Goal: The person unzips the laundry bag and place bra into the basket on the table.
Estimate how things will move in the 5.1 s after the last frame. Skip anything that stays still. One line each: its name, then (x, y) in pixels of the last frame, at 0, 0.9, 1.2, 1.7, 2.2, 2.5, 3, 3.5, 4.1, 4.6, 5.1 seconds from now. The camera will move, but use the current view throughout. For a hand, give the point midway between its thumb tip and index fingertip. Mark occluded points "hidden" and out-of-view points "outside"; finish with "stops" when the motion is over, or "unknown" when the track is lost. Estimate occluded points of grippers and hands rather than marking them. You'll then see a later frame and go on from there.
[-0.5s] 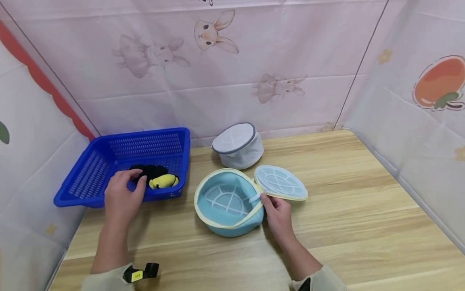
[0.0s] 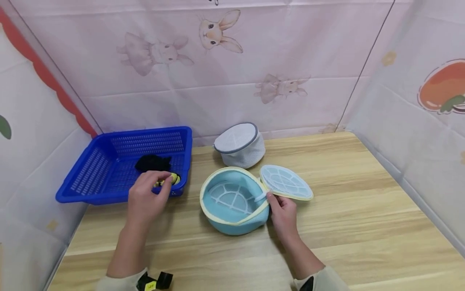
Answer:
teal laundry bag with yellow trim: (235, 202) (305, 173) (301, 164) (292, 158) stops
gray mesh laundry bag: (240, 146) (240, 146) (240, 146) (240, 146) (240, 146) (240, 149) (236, 168) (239, 184) stops
left hand: (168, 177) (220, 177) (228, 170) (234, 167) (236, 166) (232, 165) (223, 176) (239, 189) (226, 196) (229, 196) (231, 195)
right hand: (264, 193) (333, 177) (326, 175) (318, 169) (313, 180) (313, 179) (291, 183) (234, 202) (255, 189) (258, 187) (232, 197)

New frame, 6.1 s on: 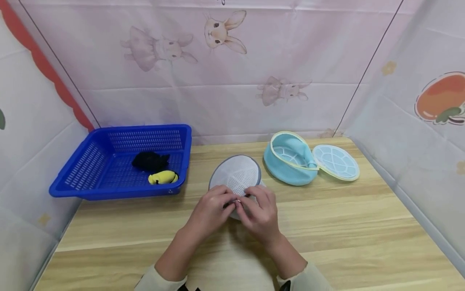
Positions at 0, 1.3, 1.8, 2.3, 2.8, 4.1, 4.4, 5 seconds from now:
left hand: (235, 201) (234, 200) (223, 194) (236, 201) (225, 196) (220, 194) (217, 192) (235, 200)
right hand: (235, 199) (238, 201) (246, 196) (238, 201) (246, 195) (249, 193) (248, 194) (238, 199)

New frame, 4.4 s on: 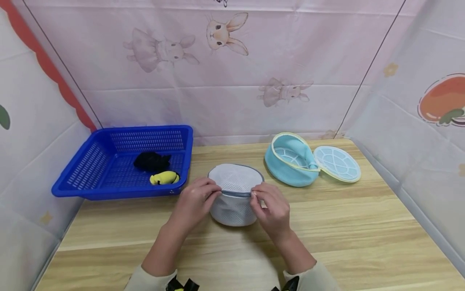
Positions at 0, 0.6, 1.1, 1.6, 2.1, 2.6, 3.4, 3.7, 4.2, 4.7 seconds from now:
left hand: (218, 193) (237, 201) (219, 192) (238, 199) (229, 194) (226, 194) (225, 193) (220, 191) (238, 200) (224, 197)
right hand: (249, 194) (240, 200) (251, 192) (241, 198) (251, 191) (252, 192) (253, 190) (255, 189) (243, 197) (260, 188)

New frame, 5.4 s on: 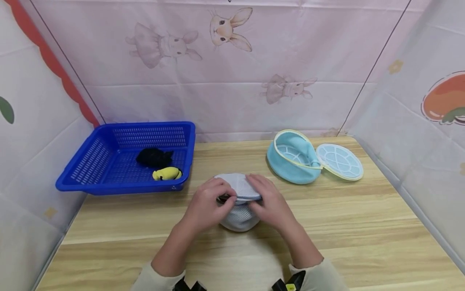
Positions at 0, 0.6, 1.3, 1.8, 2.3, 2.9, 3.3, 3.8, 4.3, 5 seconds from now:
gray mesh laundry bag: (239, 202) (235, 207) (225, 215) (223, 215) (224, 217) (223, 214) (223, 216) (222, 210) stops
black bra: (223, 198) (223, 198) (235, 204) (233, 202) (236, 208) (234, 204) (222, 193) (129, 147) (142, 165) (135, 162)
left hand: (232, 197) (230, 201) (229, 200) (233, 201) (233, 208) (229, 201) (213, 181) (111, 139) (137, 161) (143, 169)
right hand: (246, 187) (261, 180) (247, 192) (245, 193) (245, 192) (248, 191) stops

